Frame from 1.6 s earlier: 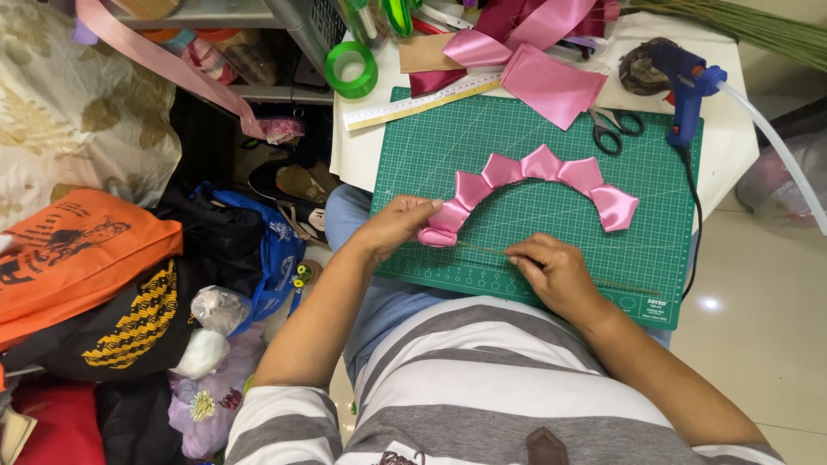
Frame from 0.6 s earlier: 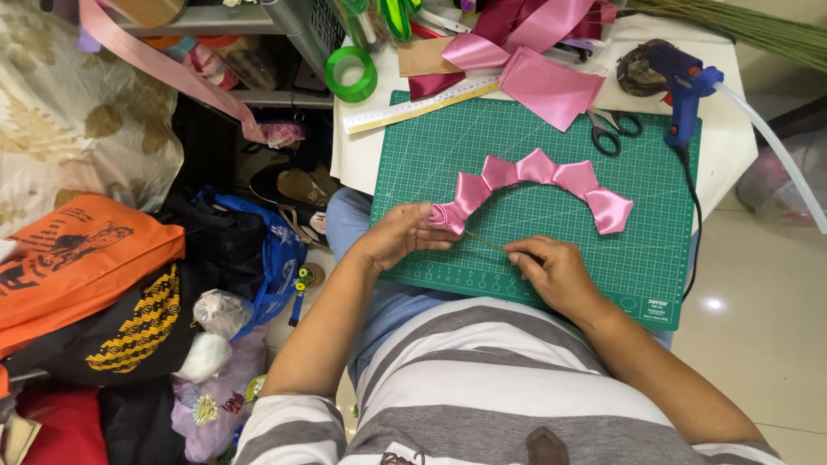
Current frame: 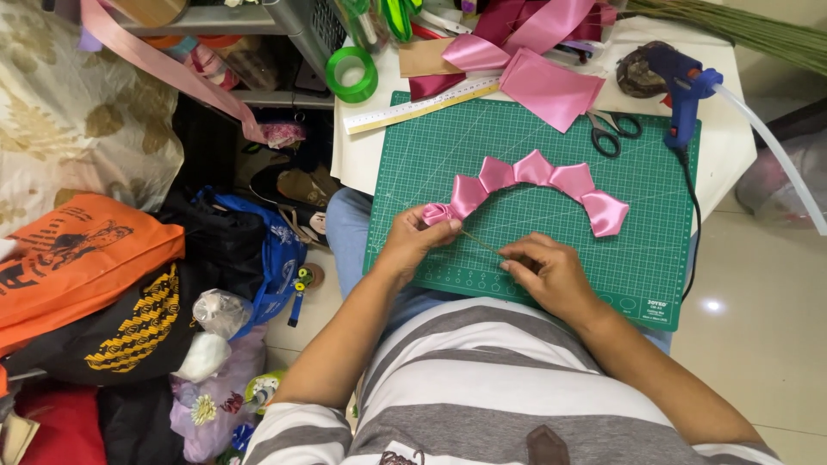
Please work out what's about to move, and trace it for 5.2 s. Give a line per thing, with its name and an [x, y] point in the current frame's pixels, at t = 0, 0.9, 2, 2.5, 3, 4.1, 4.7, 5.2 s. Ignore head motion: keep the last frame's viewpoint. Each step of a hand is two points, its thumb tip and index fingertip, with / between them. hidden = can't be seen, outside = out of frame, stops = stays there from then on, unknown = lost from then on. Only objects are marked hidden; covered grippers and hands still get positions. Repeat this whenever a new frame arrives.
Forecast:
blue hot glue gun: [681, 85] [681, 85] [524, 225] [505, 228] [507, 225] [528, 208] [699, 82] [684, 89]
left hand: [460, 224]/[452, 214] [454, 215]/[447, 197] [443, 211]/[437, 193] [443, 211]/[436, 192] [443, 213]/[437, 192] [443, 213]/[437, 194] [437, 210]/[434, 192] [437, 210]/[434, 192]
right hand: [508, 261]/[500, 251] [556, 222]/[563, 211] [522, 243]/[526, 246] [507, 245]/[511, 239] [509, 240]/[512, 235] [525, 224]/[531, 219] [684, 99]/[684, 101] [661, 112]/[685, 103]

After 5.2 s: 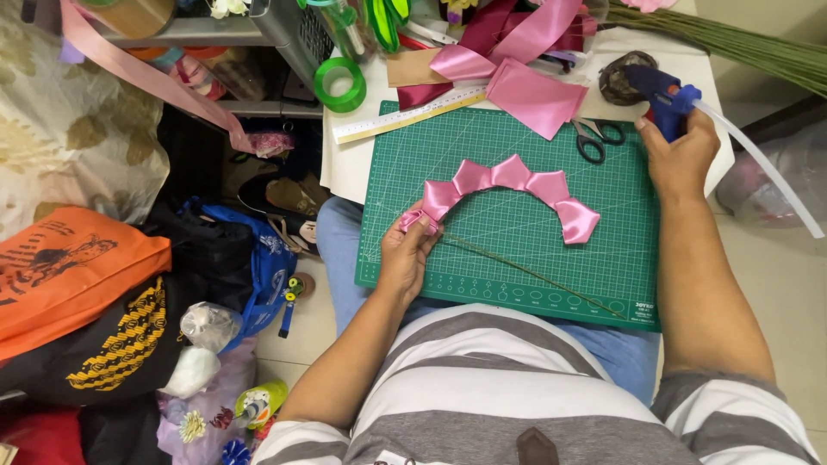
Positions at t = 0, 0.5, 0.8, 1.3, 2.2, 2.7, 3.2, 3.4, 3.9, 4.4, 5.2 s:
pink ribbon rose with petal strip on a wire stem: [472, 178] [472, 176] [473, 177] [476, 179] [479, 183] [478, 182] [477, 186] [478, 189] [476, 196] [471, 200] [466, 195]
left hand: [427, 219]/[424, 201] [431, 217]/[428, 200] [434, 219]/[431, 203] [417, 200]/[444, 209] [434, 193]/[450, 210] [450, 229]/[450, 216] [454, 222]/[452, 209] [431, 194]/[442, 205] [437, 194]/[451, 210] [458, 232]/[455, 206] [457, 223]/[449, 204]
right hand: [642, 120]/[664, 111] [498, 262]/[501, 238] [494, 260]/[493, 250] [507, 263]/[504, 260] [509, 262]/[503, 259] [513, 260]/[506, 255] [513, 257]/[505, 252] [513, 258]/[505, 253] [514, 261]/[505, 257] [513, 262]/[503, 258] [508, 262]/[497, 257]

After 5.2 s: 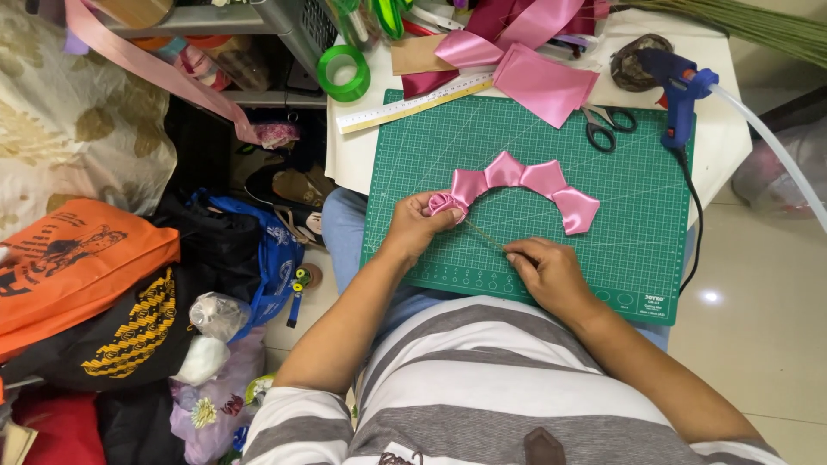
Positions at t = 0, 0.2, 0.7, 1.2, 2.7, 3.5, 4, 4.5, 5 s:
blue hot glue gun: [680, 88] [680, 88] [680, 88] [680, 88] [610, 195] [568, 202] [553, 205] [553, 197] [568, 200]
left hand: [462, 214]/[454, 195] [462, 216]/[454, 195] [459, 214]/[451, 195] [462, 208]/[453, 191] [451, 216]/[446, 195] [539, 212]/[550, 201] [672, 226]/[663, 243] [650, 218]/[651, 228] [415, 241]/[400, 223]
right hand: [513, 253]/[502, 248] [512, 252]/[503, 246] [513, 246]/[503, 239] [514, 237]/[510, 230] [588, 216]/[584, 207] [559, 225]/[562, 240] [569, 220]/[571, 232] [569, 215]/[569, 227] [550, 215]/[542, 222]

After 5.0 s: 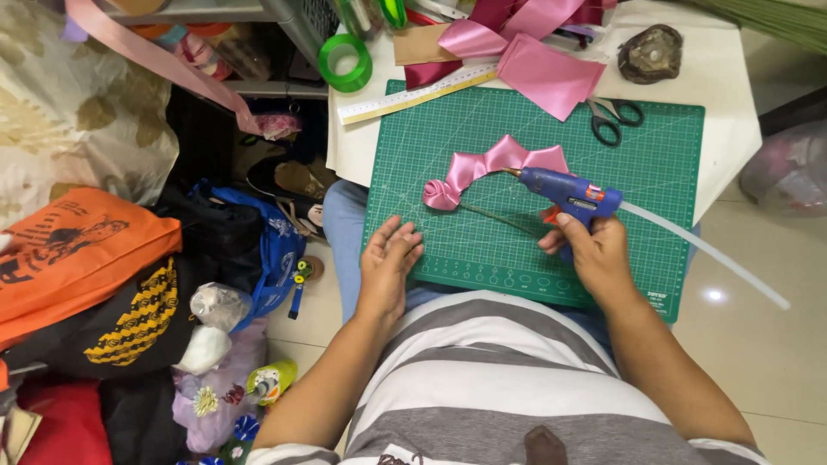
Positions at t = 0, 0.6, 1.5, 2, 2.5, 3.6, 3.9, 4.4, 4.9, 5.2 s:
blue hot glue gun: [572, 196] [548, 203] [545, 214] [526, 222] [523, 221] [534, 208] [539, 205] [575, 194] [690, 75] [692, 76]
left hand: [416, 235]/[401, 217] [446, 212]/[431, 192] [455, 201]/[433, 179] [450, 204]/[427, 171] [450, 207]/[429, 172] [451, 209]/[431, 173] [453, 211]/[432, 172] [443, 206]/[423, 170] [436, 199]/[418, 170] [435, 199]/[418, 170]
right hand: [554, 211]/[545, 218] [539, 219]/[526, 206] [534, 234]/[527, 231] [521, 243]/[526, 260] [518, 239]/[527, 265] [528, 228]/[532, 241] [533, 225]/[537, 238] [565, 214]/[566, 226] [677, 88]/[690, 77] [661, 102]/[682, 93]

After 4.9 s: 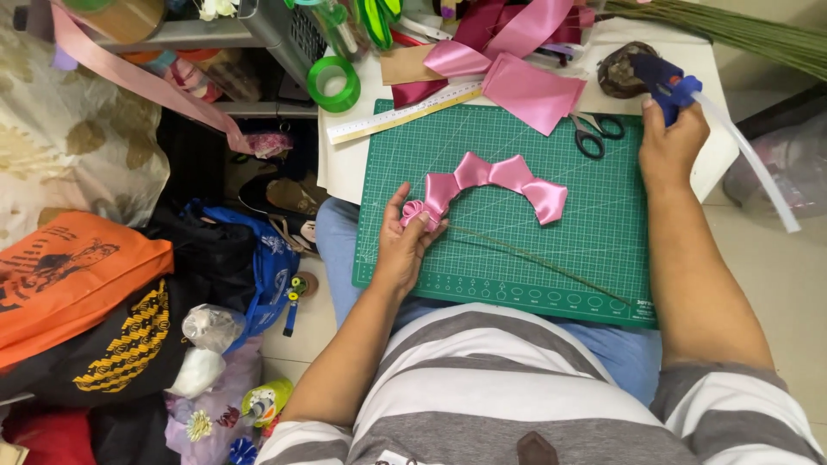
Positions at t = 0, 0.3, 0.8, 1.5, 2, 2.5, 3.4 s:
pink ribbon rose with petal strip on a wire stem: [443, 189] [441, 189] [444, 187] [453, 210] [456, 208] [456, 205] [455, 201]
left hand: [425, 214]/[407, 185] [424, 214]/[407, 185] [427, 213]/[407, 187] [434, 198]/[452, 206] [442, 207]/[454, 211] [427, 186]/[457, 211] [451, 227]/[455, 213]
right hand: [654, 99]/[666, 88] [639, 113]/[659, 103] [528, 234]/[532, 220] [505, 261]/[497, 257] [507, 261]/[498, 255] [508, 259]/[498, 253] [502, 264]/[499, 254]

